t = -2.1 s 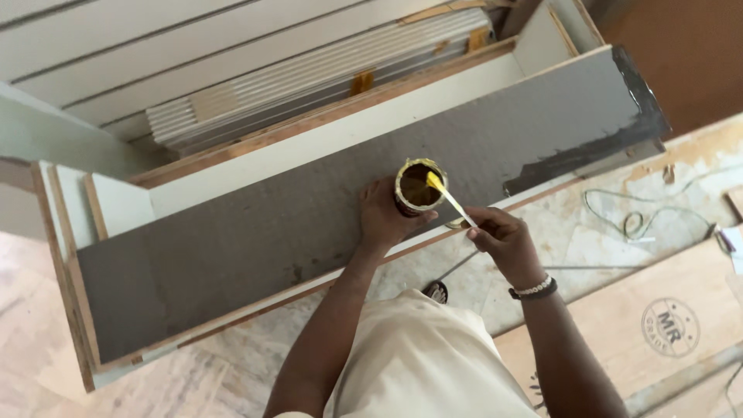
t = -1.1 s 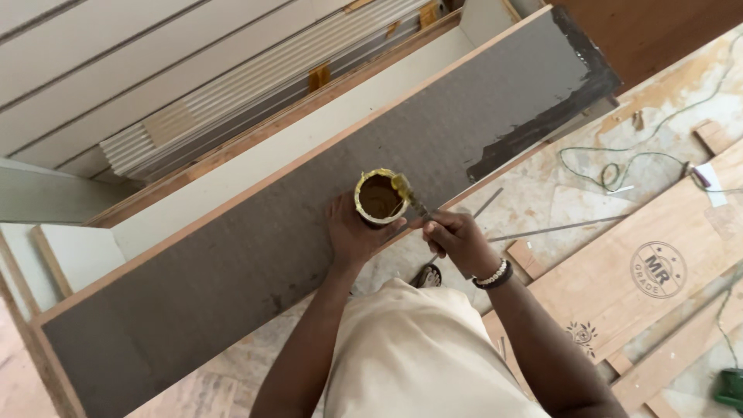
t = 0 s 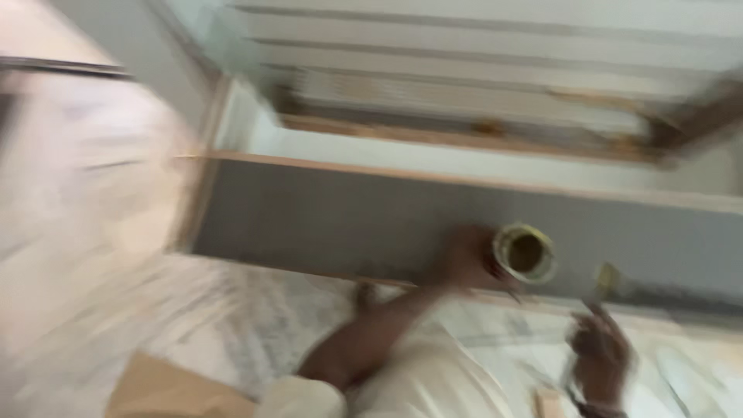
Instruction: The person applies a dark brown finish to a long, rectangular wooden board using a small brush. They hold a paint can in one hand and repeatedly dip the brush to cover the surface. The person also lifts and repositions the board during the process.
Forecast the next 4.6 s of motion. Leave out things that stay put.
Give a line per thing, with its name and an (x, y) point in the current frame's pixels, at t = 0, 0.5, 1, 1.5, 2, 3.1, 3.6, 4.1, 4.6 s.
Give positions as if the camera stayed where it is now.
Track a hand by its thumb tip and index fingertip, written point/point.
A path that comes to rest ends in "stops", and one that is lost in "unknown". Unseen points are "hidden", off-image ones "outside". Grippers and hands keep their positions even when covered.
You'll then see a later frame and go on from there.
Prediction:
small open tin can: (521, 254) (488, 236) (483, 231) (483, 231) (482, 229) (483, 233) (476, 219) (473, 227) (439, 208)
thin flat applicator with yellow tip: (601, 296) (563, 301) (538, 310) (602, 299) (554, 285) (573, 287) (568, 285) (573, 290) (537, 305)
left hand: (519, 288)/(511, 257) (487, 267)/(485, 216) (488, 264)/(482, 218) (489, 265)/(484, 213) (491, 266)/(481, 217) (487, 271)/(486, 228) (481, 259)/(477, 215) (473, 263)/(481, 235) (461, 228)/(468, 196)
right hand: (600, 320)/(593, 301) (551, 318)/(565, 302) (539, 320)/(532, 315) (588, 322)/(595, 310) (544, 305)/(555, 290) (561, 311)/(573, 296) (556, 311)/(568, 298) (568, 313)/(571, 298) (523, 329)/(538, 315)

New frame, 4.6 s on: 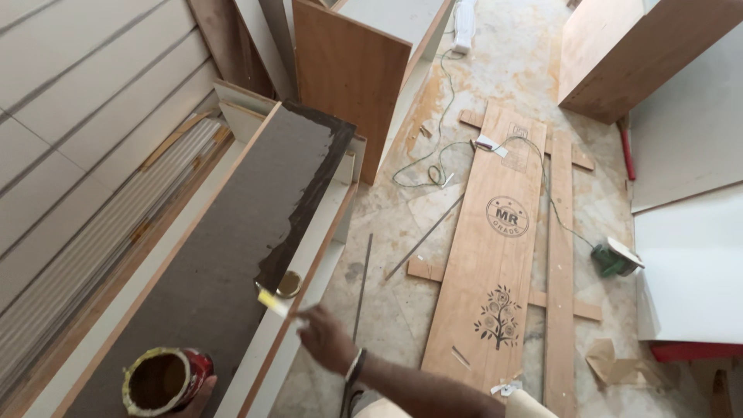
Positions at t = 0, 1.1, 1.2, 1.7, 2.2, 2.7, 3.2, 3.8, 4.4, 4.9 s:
small open tin can: (165, 382) (188, 345) (192, 343) (191, 349) (203, 344) (196, 354) (195, 356) (188, 351) stops
thin flat applicator with yellow tip: (284, 311) (311, 240) (307, 250) (276, 320) (310, 257) (270, 303) (290, 318) (261, 320) (286, 301) (259, 318)
left hand: (197, 360)/(169, 344) (228, 353)/(187, 343) (231, 353)/(184, 342) (231, 356)/(177, 343) (237, 355)/(196, 345) (235, 361)/(182, 352) (233, 366)/(181, 356) (228, 362)/(171, 347) (226, 359)/(169, 346) (227, 364)/(192, 355)
right hand: (302, 328)/(294, 312) (323, 253)/(316, 245) (318, 263)/(311, 256) (289, 339)/(283, 325) (320, 276)/(317, 263) (289, 310)/(280, 301) (308, 334)/(300, 322) (277, 339)/(270, 324) (299, 321)/(293, 308) (276, 329)/(268, 319)

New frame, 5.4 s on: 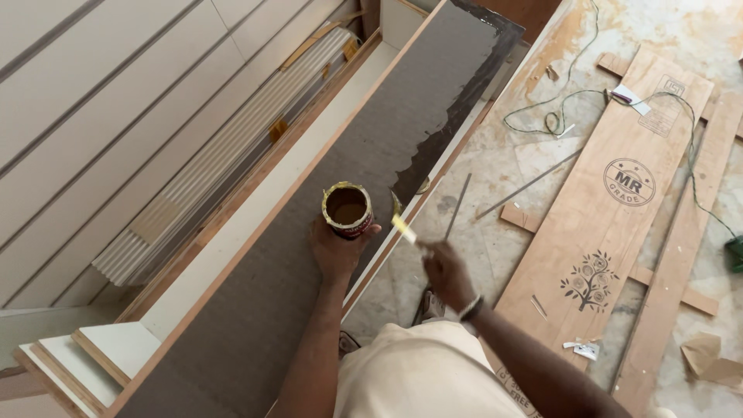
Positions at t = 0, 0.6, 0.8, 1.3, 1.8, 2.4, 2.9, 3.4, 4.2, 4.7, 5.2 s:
small open tin can: (347, 209) (339, 227) (337, 228) (328, 220) (310, 241) (315, 240) (315, 241) (316, 241) (301, 255) (304, 267) (305, 269)
thin flat applicator with yellow tip: (411, 237) (398, 216) (392, 219) (412, 217) (388, 216) (389, 263) (405, 196) (370, 234) (405, 218) (384, 250) (378, 286)
left hand: (382, 229)/(341, 213) (369, 243)/(331, 224) (368, 244)/(332, 226) (360, 243)/(331, 218) (341, 261)/(303, 236) (347, 260)/(304, 233) (345, 263)/(303, 237) (346, 262)/(305, 239) (335, 276)/(306, 256) (334, 285)/(294, 266) (336, 287)/(292, 266)
right hand: (426, 253)/(419, 238) (414, 229)/(406, 219) (404, 239)/(399, 224) (424, 239)/(418, 223) (403, 229)/(394, 220) (401, 284)/(396, 269) (412, 211)/(407, 199) (380, 256)/(376, 240) (413, 238)/(412, 221) (400, 266)/(390, 254) (388, 310)/(384, 293)

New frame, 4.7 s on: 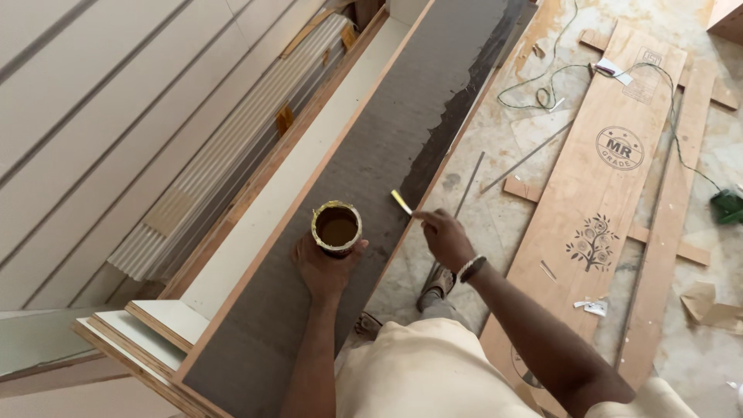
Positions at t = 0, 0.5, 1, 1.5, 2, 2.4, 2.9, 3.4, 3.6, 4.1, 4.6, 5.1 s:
small open tin can: (337, 229) (337, 232) (336, 235) (324, 250) (318, 246) (328, 243) (334, 242) (316, 235) (315, 235) (310, 246) (320, 246) (324, 251)
thin flat applicator with yellow tip: (409, 210) (405, 246) (427, 201) (400, 215) (431, 267) (441, 242) (424, 232) (439, 229) (443, 231) (434, 241) (427, 197) (406, 214)
left hand: (367, 243)/(326, 230) (369, 246)/(324, 230) (364, 253)/(327, 236) (357, 264)/(317, 249) (354, 258)/(312, 245) (362, 258)/(315, 248) (366, 262)/(319, 248) (345, 253)/(315, 228) (344, 251)/(316, 224) (343, 258)/(310, 235) (355, 262)/(313, 249) (357, 269)/(325, 252)
right hand: (426, 223)/(415, 213) (417, 268)/(412, 252) (438, 218)/(433, 207) (411, 236)/(406, 222) (441, 286)/(434, 273) (448, 262)/(446, 247) (433, 254)/(431, 240) (446, 250)/(442, 237) (451, 254)/(446, 240) (442, 261)/(436, 247) (437, 217)/(433, 203) (421, 226)/(411, 217)

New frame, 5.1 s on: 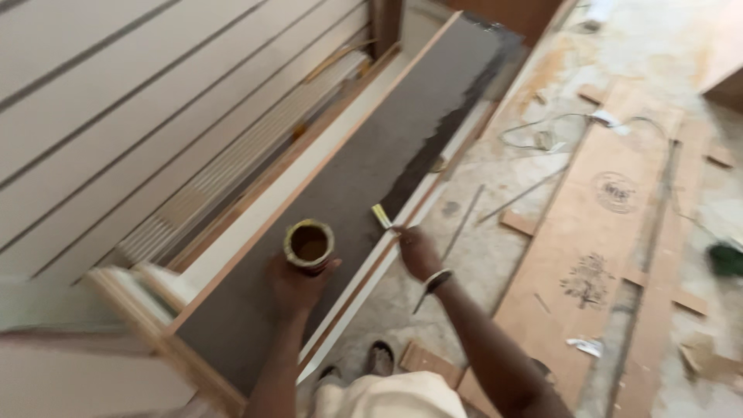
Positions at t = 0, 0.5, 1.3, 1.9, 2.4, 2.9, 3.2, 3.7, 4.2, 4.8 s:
small open tin can: (309, 246) (304, 256) (307, 250) (320, 245) (320, 247) (322, 248) (318, 249) (329, 235) (340, 236) (322, 238)
thin flat applicator with yellow tip: (388, 225) (374, 262) (387, 225) (382, 268) (392, 237) (372, 275) (380, 263) (378, 243) (400, 243) (364, 266)
left hand: (335, 263)/(310, 250) (334, 272)/(294, 253) (335, 266)/(299, 251) (349, 260)/(313, 247) (348, 264)/(306, 246) (349, 266)/(307, 245) (344, 266)/(299, 245) (355, 262)/(333, 249) (349, 264)/(318, 244) (347, 258)/(304, 238)
right hand: (401, 237)/(392, 229) (381, 284)/(378, 269) (395, 238)/(389, 229) (389, 289)/(386, 276) (401, 250)/(395, 240) (379, 298)/(377, 280) (390, 286)/(387, 272) (376, 263)/(372, 253) (415, 265)/(410, 250) (380, 280)/(369, 270)

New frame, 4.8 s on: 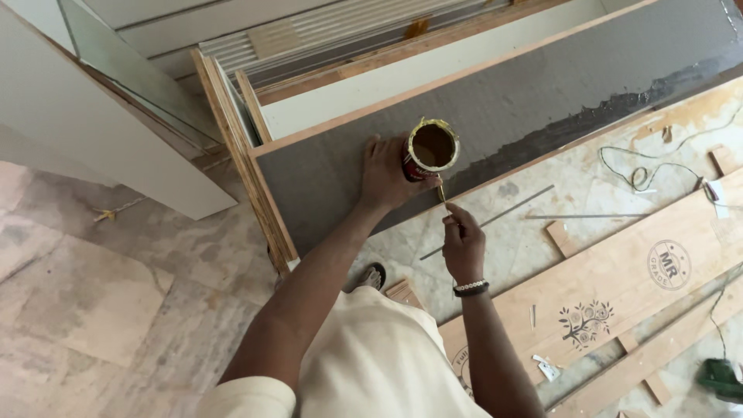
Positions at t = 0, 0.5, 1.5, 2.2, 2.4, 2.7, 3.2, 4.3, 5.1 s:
small open tin can: (430, 150) (421, 149) (442, 165) (402, 152) (397, 154) (398, 155) (389, 170) (389, 171) (385, 166)
thin flat applicator with yellow tip: (445, 201) (461, 214) (461, 235) (426, 210) (425, 215) (419, 247) (435, 218) (425, 229) (379, 263)
left hand: (440, 184)/(412, 139) (433, 185)/(411, 140) (441, 204)/(424, 165) (416, 192)/(392, 147) (411, 193)/(390, 150) (411, 193)/(391, 150) (388, 205)/(382, 165) (388, 210)/(379, 167) (381, 203)/(379, 181)
right hand: (452, 223)/(447, 208) (461, 236)/(464, 222) (456, 257)/(460, 246) (429, 233)/(428, 218) (421, 236)/(423, 221) (426, 270)/(426, 257) (438, 240)/(438, 225) (427, 252)/(427, 239) (372, 290)/(381, 276)

